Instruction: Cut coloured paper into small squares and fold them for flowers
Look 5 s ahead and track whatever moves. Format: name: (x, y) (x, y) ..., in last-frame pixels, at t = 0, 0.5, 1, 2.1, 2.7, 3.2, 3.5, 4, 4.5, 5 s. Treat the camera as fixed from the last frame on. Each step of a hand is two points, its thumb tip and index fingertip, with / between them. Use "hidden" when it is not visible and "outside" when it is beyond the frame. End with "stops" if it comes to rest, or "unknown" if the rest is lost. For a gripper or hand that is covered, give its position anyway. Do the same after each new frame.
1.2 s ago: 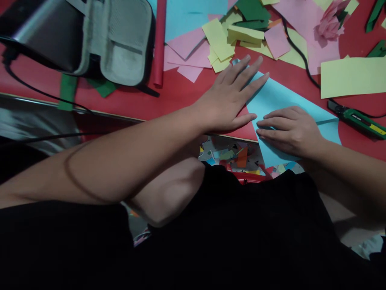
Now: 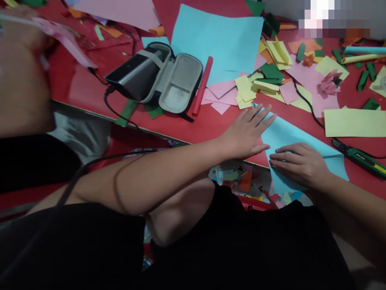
left hand: (267, 146)/(276, 116) (268, 147)/(274, 115) (267, 145)/(269, 109) (264, 144)/(270, 108) (267, 144)/(272, 110) (267, 144)/(268, 113) stops

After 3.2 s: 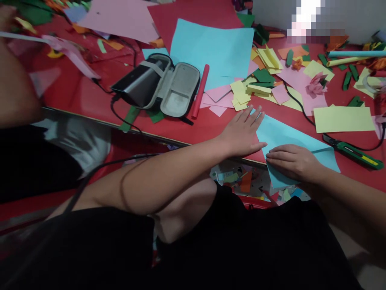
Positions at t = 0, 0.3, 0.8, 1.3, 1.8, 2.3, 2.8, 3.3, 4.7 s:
right hand: (273, 163)/(261, 163) (273, 164)/(262, 163) (274, 164)/(264, 164) (271, 164)/(263, 165) (270, 163)/(262, 163) (269, 163)/(261, 164) (269, 164)/(261, 165) (268, 163)/(258, 161) (243, 148)/(258, 118)

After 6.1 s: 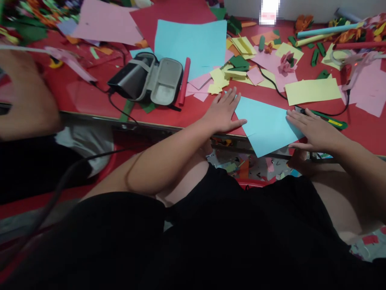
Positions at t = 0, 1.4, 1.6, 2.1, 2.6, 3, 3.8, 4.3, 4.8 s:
light blue folded paper sheet: (265, 125) (264, 128) (260, 114) (259, 109) stops
green utility knife: (327, 120) (328, 107) (311, 105) (271, 110) (266, 112) (266, 113) (272, 112) (282, 112) (298, 115)
left hand: (246, 122)/(242, 93) (251, 137)/(259, 112) (244, 122)/(253, 99) (245, 124)/(251, 100) stops
right hand: (286, 145)/(281, 115) (329, 118)/(329, 116) (313, 116)/(311, 113) (275, 115)/(267, 111) (272, 116)/(262, 113) (271, 118)/(263, 114) (280, 116)/(270, 113) (290, 116)/(282, 115) (306, 118)/(295, 115)

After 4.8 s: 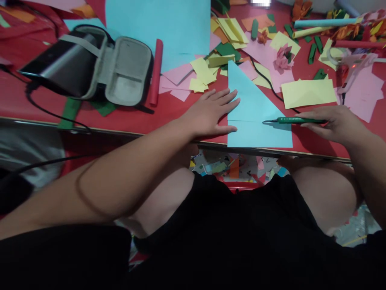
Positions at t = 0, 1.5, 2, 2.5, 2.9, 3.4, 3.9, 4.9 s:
light blue folded paper sheet: (253, 113) (252, 116) (253, 108) (250, 104) (249, 121) (249, 128) (254, 106) (266, 115)
green utility knife: (297, 121) (335, 131) (346, 132) stops
light blue paper strip: hidden (258, 135) (257, 134) (264, 156) (369, 86) stops
left hand: (237, 129)/(243, 99) (239, 129)/(241, 100) (244, 114)/(253, 104) (244, 123)/(254, 104) (239, 142)/(250, 121) (242, 145)/(246, 147) (233, 91)/(215, 62) (239, 113)/(237, 112)
right hand: (304, 124)/(292, 120) (324, 134)/(315, 125) (253, 142)/(247, 147) (279, 135)/(264, 139) (275, 123)/(267, 104) (259, 146)/(253, 147) (267, 121)/(279, 120) (290, 98)/(297, 95)

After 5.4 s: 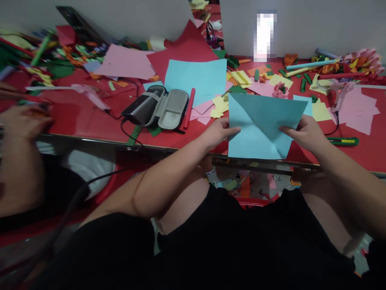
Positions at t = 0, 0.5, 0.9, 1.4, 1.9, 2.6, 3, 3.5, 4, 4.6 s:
light blue folded paper sheet: (263, 127) (263, 139) (256, 149) (255, 149) (256, 151) (264, 150) (263, 151) (263, 151) (264, 155) (263, 150)
left hand: (243, 130)/(241, 128) (241, 126)/(240, 127) (256, 150)/(253, 138) (255, 148)/(250, 145) (265, 136)/(260, 135) (270, 136)/(262, 132) (269, 122)/(255, 131) (264, 120)/(255, 128) stops
right hand: (276, 129)/(277, 124) (276, 134)/(271, 134) (275, 140)/(265, 131) (268, 138)/(270, 122) (265, 134)/(269, 121) (271, 124)/(275, 129) (268, 126)/(270, 131) (269, 126)/(273, 131) stops

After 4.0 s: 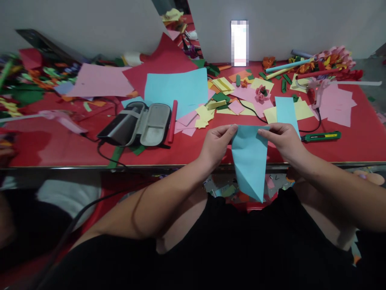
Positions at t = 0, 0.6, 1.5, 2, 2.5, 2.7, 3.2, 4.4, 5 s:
light blue folded paper sheet: (251, 160) (250, 156) (260, 132) (265, 125) (272, 120) (272, 124) (256, 130) (247, 147) (246, 147)
left hand: (243, 123)/(239, 136) (245, 125)/(241, 134) (251, 152)/(247, 150) (250, 150)/(242, 154) (252, 155)/(244, 150) (251, 156)/(243, 152) (227, 128)/(224, 130) (234, 157)/(243, 148) (234, 157)/(245, 147)
right hand: (251, 131)/(258, 135) (253, 130)/(260, 134) (267, 109)/(276, 116) (277, 104)/(284, 109) (287, 99)/(293, 104) (288, 99)/(295, 107) (278, 130)/(289, 129) (267, 152)/(258, 156) (251, 156)/(233, 140)

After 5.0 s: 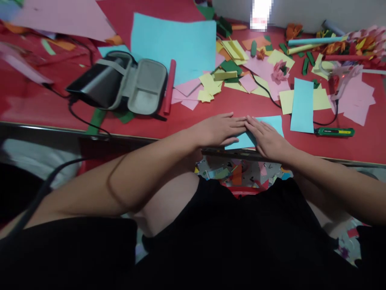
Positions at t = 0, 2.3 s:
light blue folded paper sheet: (253, 132) (263, 110)
left hand: (238, 141)/(251, 132) (259, 83)/(245, 99)
right hand: (257, 143)/(240, 122) (271, 111)/(286, 114)

